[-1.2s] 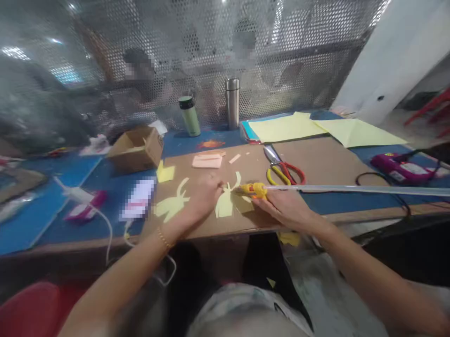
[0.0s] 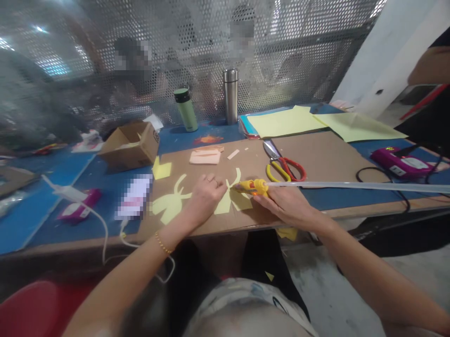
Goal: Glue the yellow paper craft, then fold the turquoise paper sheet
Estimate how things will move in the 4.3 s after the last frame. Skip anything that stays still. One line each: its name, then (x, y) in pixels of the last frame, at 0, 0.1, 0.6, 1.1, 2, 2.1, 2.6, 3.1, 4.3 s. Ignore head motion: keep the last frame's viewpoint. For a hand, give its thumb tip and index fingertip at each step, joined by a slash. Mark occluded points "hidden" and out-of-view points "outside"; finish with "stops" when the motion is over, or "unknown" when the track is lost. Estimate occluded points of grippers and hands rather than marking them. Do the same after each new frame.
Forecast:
left hand: (222, 187)/(223, 192) (222, 187)/(223, 191) (218, 186)/(223, 186) (215, 198)/(223, 199) (216, 197)/(220, 202) (216, 197)/(220, 202) (216, 197)/(221, 201) (216, 197)/(222, 201) (229, 175)/(234, 172)

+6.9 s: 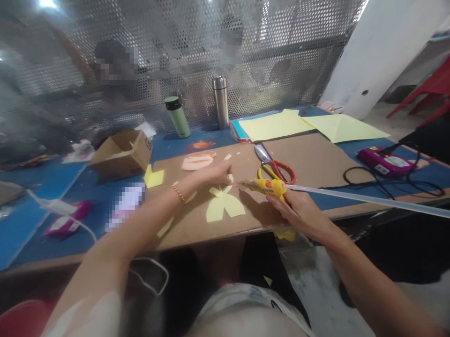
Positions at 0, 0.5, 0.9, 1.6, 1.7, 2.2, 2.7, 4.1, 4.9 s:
yellow hot glue gun: (272, 187) (271, 188) (267, 190) (251, 200) (251, 200) (250, 202) (250, 204) (258, 201) (250, 202)
yellow paper bow cutout: (224, 199) (224, 199) (225, 200) (224, 209) stops
left hand: (229, 185)/(230, 177) (228, 185)/(228, 181) (224, 182)/(230, 178) (222, 184)/(230, 187) (221, 185)/(227, 188) (226, 186)/(226, 194) (224, 194)/(225, 199) (221, 201)/(220, 207) (214, 204)/(218, 210)
right hand: (269, 196)/(281, 210) (267, 196)/(279, 210) (263, 198)/(274, 213) (247, 209)/(259, 217) (247, 211)/(259, 219) (247, 211)/(255, 217) (248, 215)/(253, 217) (254, 215)/(262, 219) (246, 211)/(256, 216)

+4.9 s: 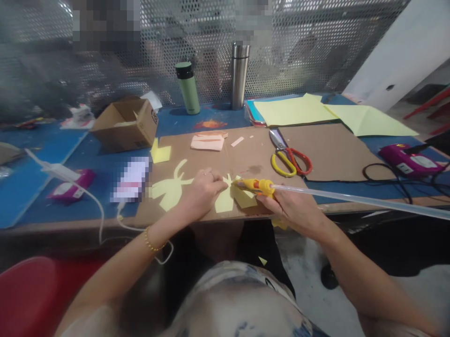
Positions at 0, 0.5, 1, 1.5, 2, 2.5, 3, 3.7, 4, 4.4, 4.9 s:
left hand: (223, 185)/(225, 192) (222, 186)/(224, 192) (219, 187)/(225, 192) (217, 187)/(225, 191) (219, 227)/(223, 203) (218, 215)/(224, 211) (218, 213)/(222, 210) (219, 214)/(220, 211) (220, 208)/(221, 212) (216, 199)/(219, 204) (223, 183)/(226, 182)

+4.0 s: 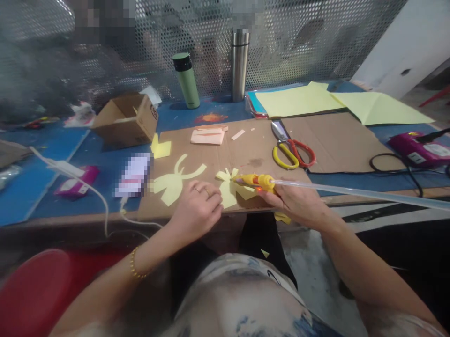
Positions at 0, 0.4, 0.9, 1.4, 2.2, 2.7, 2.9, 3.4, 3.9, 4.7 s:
yellow hot glue gun: (262, 181) (261, 181) (260, 182) (259, 182) (261, 183) (259, 181) (258, 181) (260, 179) (260, 179) (272, 180)
left hand: (220, 202)/(221, 205) (216, 192)/(219, 198) (222, 176)/(226, 175) (225, 175)/(226, 180) (224, 175)/(228, 181) (223, 177)/(227, 175) (222, 176)/(227, 175) (221, 186)/(222, 182) stops
right hand: (258, 191)/(261, 193) (259, 191)/(264, 194) (258, 189)/(263, 196) (258, 190)/(262, 196) (258, 190)/(261, 195) (256, 188)/(260, 194) (256, 189)/(262, 195) (256, 188)/(259, 191) (256, 186)/(265, 195) (267, 190)/(273, 198)

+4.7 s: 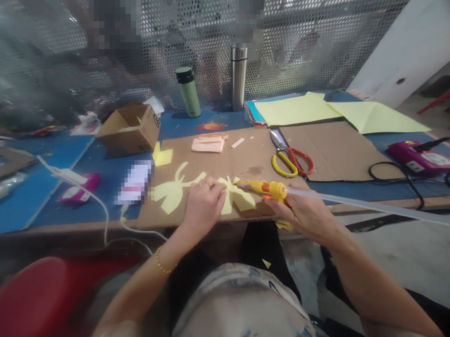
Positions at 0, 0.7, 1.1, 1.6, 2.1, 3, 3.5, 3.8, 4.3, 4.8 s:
yellow hot glue gun: (271, 189) (266, 192) (263, 189) (264, 187) (263, 184) (263, 189) (264, 187) (287, 191) (289, 196) (275, 192)
left hand: (223, 192)/(224, 191) (236, 218)/(240, 209) (236, 218)/(238, 205) (241, 218)/(241, 205) (249, 204)/(247, 198) (249, 215)/(249, 209) (252, 211)/(248, 202) (246, 213)/(242, 208) (242, 209)/(243, 200) (239, 195)/(239, 194)
right hand: (266, 199)/(273, 207) (262, 201)/(266, 205) (259, 198)/(266, 201) (259, 195)/(267, 197) (263, 194)/(266, 198) (262, 198)/(260, 198) (260, 196)/(263, 198) (284, 200)/(291, 214) (285, 205)/(299, 221) (271, 202)/(284, 216)

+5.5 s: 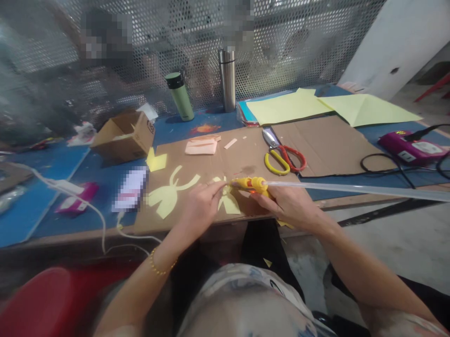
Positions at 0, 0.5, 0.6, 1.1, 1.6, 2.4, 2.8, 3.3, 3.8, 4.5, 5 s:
left hand: (220, 190)/(227, 185) (219, 192)/(222, 197) (221, 194)/(224, 198) (220, 195)/(223, 197) (218, 196)/(224, 197) (224, 185)/(226, 192) (222, 185)/(225, 189) (224, 185)/(229, 186) (226, 184)/(232, 183) (211, 183)/(216, 182) (212, 202)/(213, 199)
right hand: (249, 193)/(261, 202) (250, 193)/(262, 202) (250, 193)/(262, 202) (250, 195)/(266, 204) (250, 196)/(265, 204) (253, 194)/(268, 204) stops

